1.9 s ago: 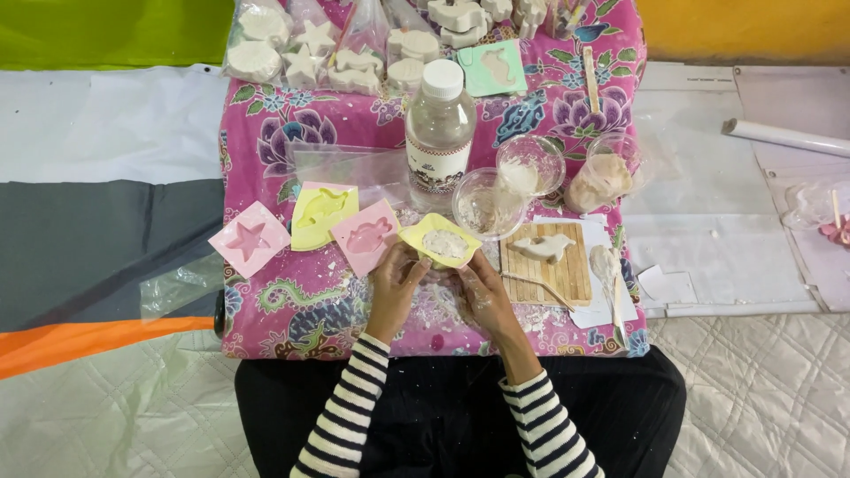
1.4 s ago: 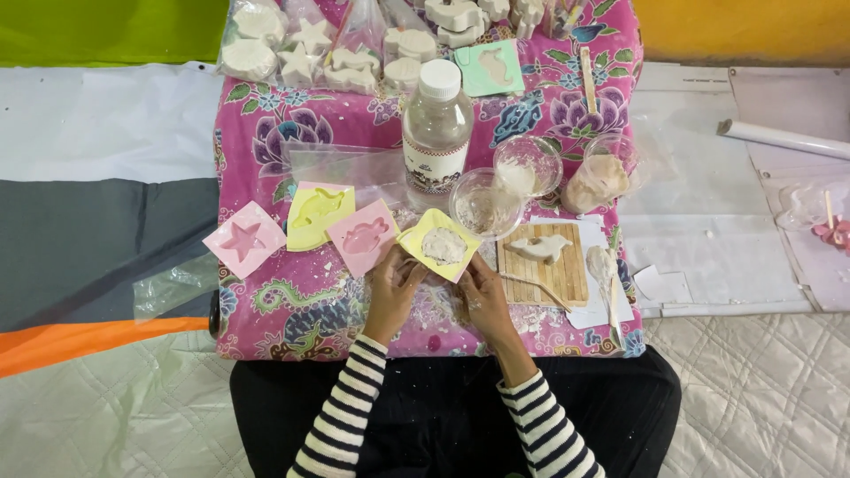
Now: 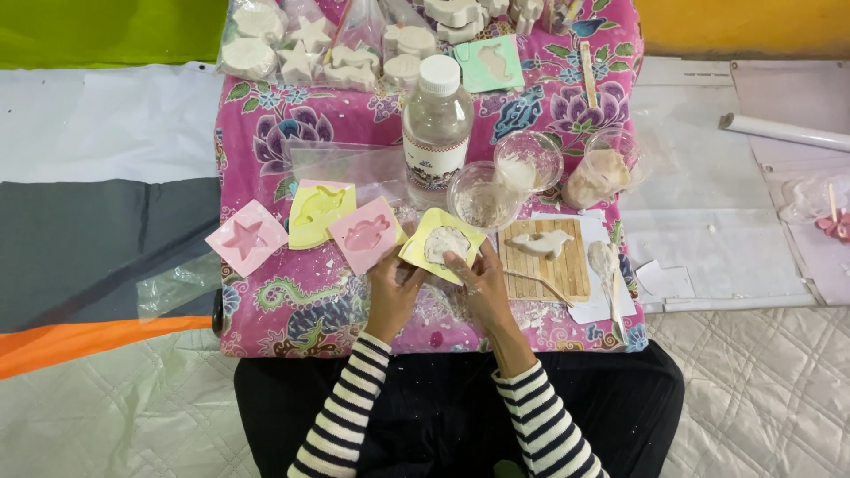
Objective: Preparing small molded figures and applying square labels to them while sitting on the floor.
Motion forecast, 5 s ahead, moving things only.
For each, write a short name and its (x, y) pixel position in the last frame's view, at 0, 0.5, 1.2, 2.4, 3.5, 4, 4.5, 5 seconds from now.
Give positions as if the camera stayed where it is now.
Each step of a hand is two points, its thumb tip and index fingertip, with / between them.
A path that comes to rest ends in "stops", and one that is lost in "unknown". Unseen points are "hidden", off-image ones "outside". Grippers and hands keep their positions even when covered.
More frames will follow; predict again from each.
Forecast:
yellow silicone mold filled with white clay: (444, 246) (444, 245) (418, 257) (414, 256) (409, 260) (409, 266) (411, 270) (409, 273)
left hand: (429, 267)/(420, 244) (424, 268)/(421, 249) (399, 281)/(395, 266) (403, 288)/(394, 257) stops
right hand: (450, 256)/(463, 228) (439, 261)/(457, 232) (412, 276)/(432, 246) (427, 258)/(421, 257) (442, 272)/(439, 247) (439, 263)/(435, 248) (418, 262)/(423, 258) (398, 268)/(418, 266)

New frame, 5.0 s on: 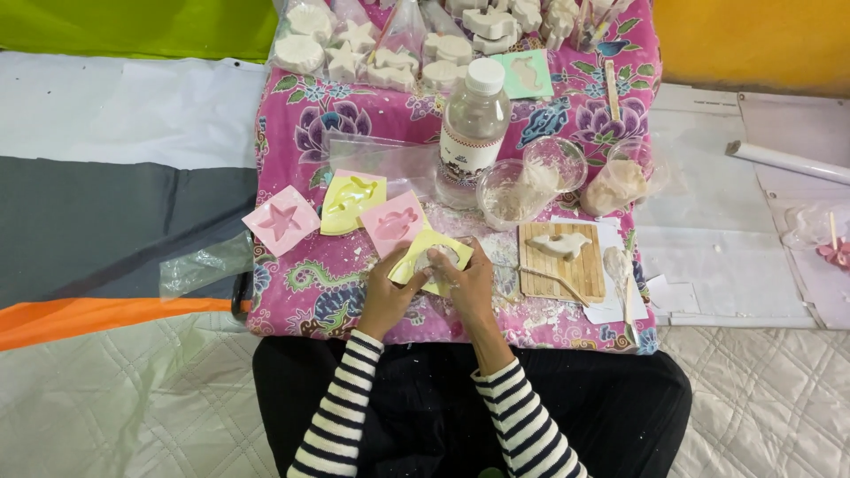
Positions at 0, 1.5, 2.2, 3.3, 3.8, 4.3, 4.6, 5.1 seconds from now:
yellow silicone mold filled with white clay: (432, 260) (432, 262) (430, 259) (422, 236) (428, 246) (426, 246) (422, 233) (425, 233)
left hand: (427, 274)/(416, 247) (422, 265)/(412, 248) (427, 268)/(415, 250) (414, 265)/(399, 228) (407, 248)/(415, 257) (414, 248)/(417, 254) (419, 255)/(409, 246) (417, 266)/(406, 253)
right hand: (424, 253)/(442, 253) (430, 254)/(444, 246) (433, 258)/(442, 243) (462, 248)/(447, 224) (456, 244)/(453, 250) (451, 242)/(452, 247) (425, 256)/(450, 238) (431, 258)/(451, 241)

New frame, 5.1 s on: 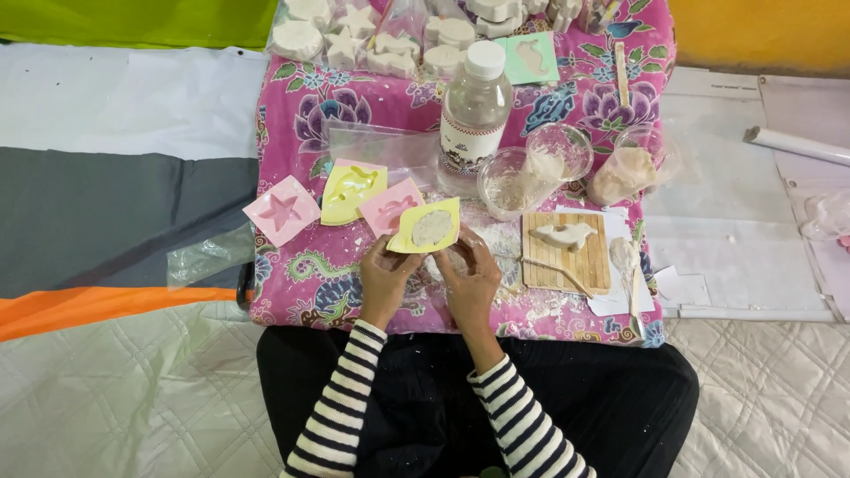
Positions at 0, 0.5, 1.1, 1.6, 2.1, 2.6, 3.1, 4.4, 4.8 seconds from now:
yellow silicone mold filled with white clay: (428, 226) (426, 224) (430, 224) (440, 233) (445, 231) (436, 242) (431, 248) stops
left hand: (420, 260)/(409, 245) (421, 250)/(411, 238) (418, 255)/(409, 230) (411, 252)/(411, 233) (387, 238)/(391, 240) (427, 244)/(407, 222) (437, 257)/(418, 232) (413, 241)/(412, 229) (404, 237)/(413, 226)
right hand: (434, 251)/(454, 234) (430, 248)/(449, 231) (438, 250)/(457, 239) (468, 250)/(475, 251) (468, 251)/(475, 254) (461, 250)/(468, 254) (454, 251)/(462, 254) (454, 244)/(459, 241) (456, 244)/(462, 240)

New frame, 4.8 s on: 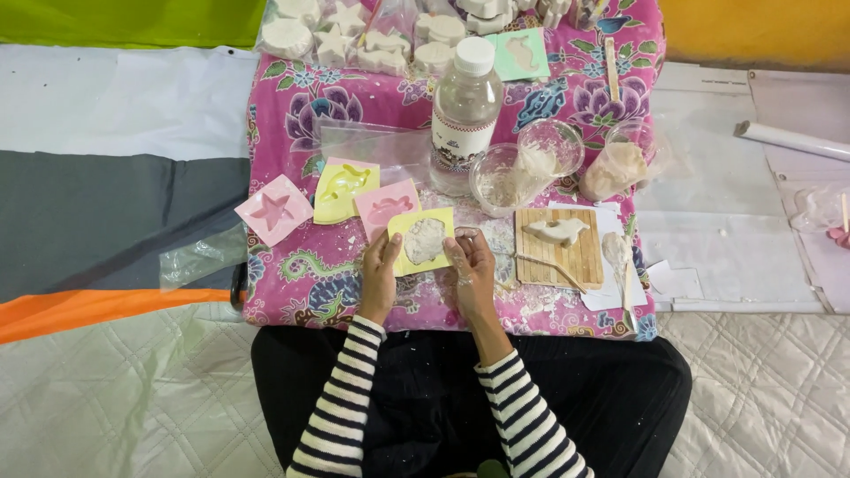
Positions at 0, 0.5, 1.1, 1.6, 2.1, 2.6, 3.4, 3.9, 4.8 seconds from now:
yellow silicone mold filled with white clay: (422, 240) (420, 241) (427, 246) (432, 239) (430, 232) (427, 235) (433, 229) (445, 224) (472, 207)
left hand: (398, 235)/(407, 224) (402, 240)/(405, 229) (411, 241)/(418, 240) (409, 240)/(409, 221) (415, 247)/(401, 220) (424, 250)/(402, 217) (443, 262)/(430, 228) (406, 233)/(421, 219) (449, 230)/(439, 195)
right hand: (451, 242)/(456, 238) (436, 246)/(449, 237) (451, 239)/(456, 242) (466, 240)/(468, 240) (464, 240)/(466, 238) (452, 238)/(461, 235) (475, 245)/(467, 228) (464, 245)/(472, 221) (490, 226)/(495, 206)

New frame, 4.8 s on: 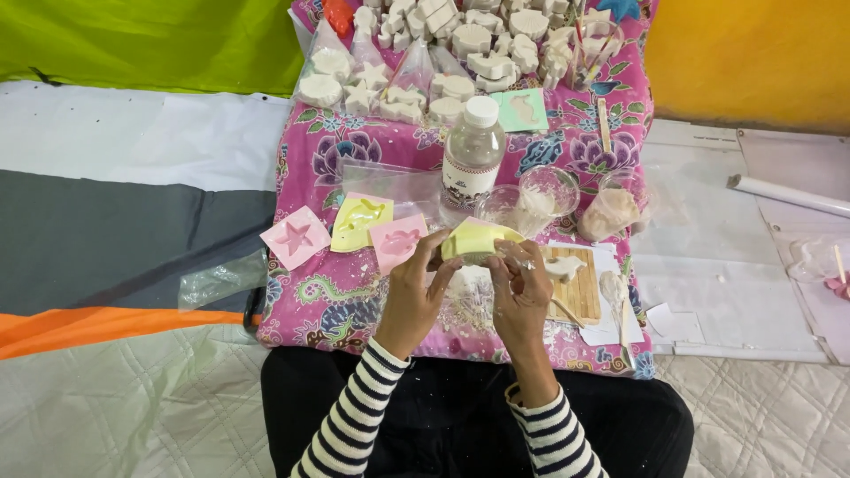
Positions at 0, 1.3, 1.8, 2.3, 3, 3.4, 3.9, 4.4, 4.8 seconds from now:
yellow silicone mold filled with white clay: (478, 240) (468, 209) (472, 203) (475, 217) (630, 110) (587, 90) (577, 110) (583, 101) (583, 101)
left hand: (457, 259)/(450, 229) (475, 247)/(432, 237) (472, 236)/(456, 235) (471, 250)/(436, 240) (422, 224)/(426, 237) (424, 231)/(428, 236) (430, 231)/(434, 229) (425, 233)/(426, 237) (411, 275)/(411, 258)
right hand: (494, 258)/(499, 240) (493, 237)/(505, 232) (494, 235)/(501, 231) (517, 234)/(509, 229) (673, 114)/(669, 117) (614, 94)/(617, 102) (606, 114)/(612, 126) (605, 207)/(606, 224) (518, 292)/(524, 299)

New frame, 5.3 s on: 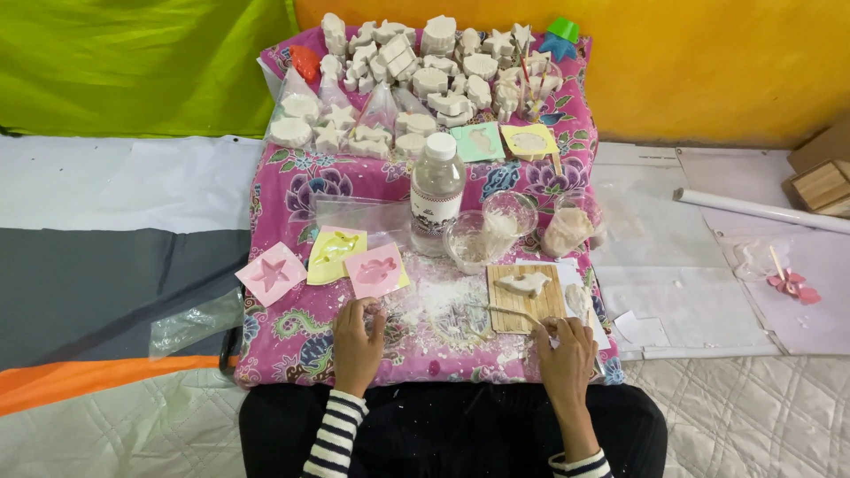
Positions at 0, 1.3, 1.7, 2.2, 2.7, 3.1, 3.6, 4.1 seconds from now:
curved wooden stick: (519, 315) hidden hidden (464, 314) stops
plaster-coated spoon: (582, 308) (582, 308) (582, 308) (582, 308) (588, 311) (606, 309) (529, 254) (526, 232)
left hand: (384, 314)/(376, 304) (499, 256)/(458, 232) (492, 257)/(452, 235) (485, 275)/(445, 247) (450, 287)/(433, 271) (443, 298)/(440, 284) stops
right hand: (537, 329)/(545, 327) (528, 234)/(534, 226) (534, 236)/(537, 226) (586, 313)/(602, 310) (598, 339)/(607, 345) (621, 337)/(625, 331) (562, 270)/(560, 264) (546, 237)/(550, 234)

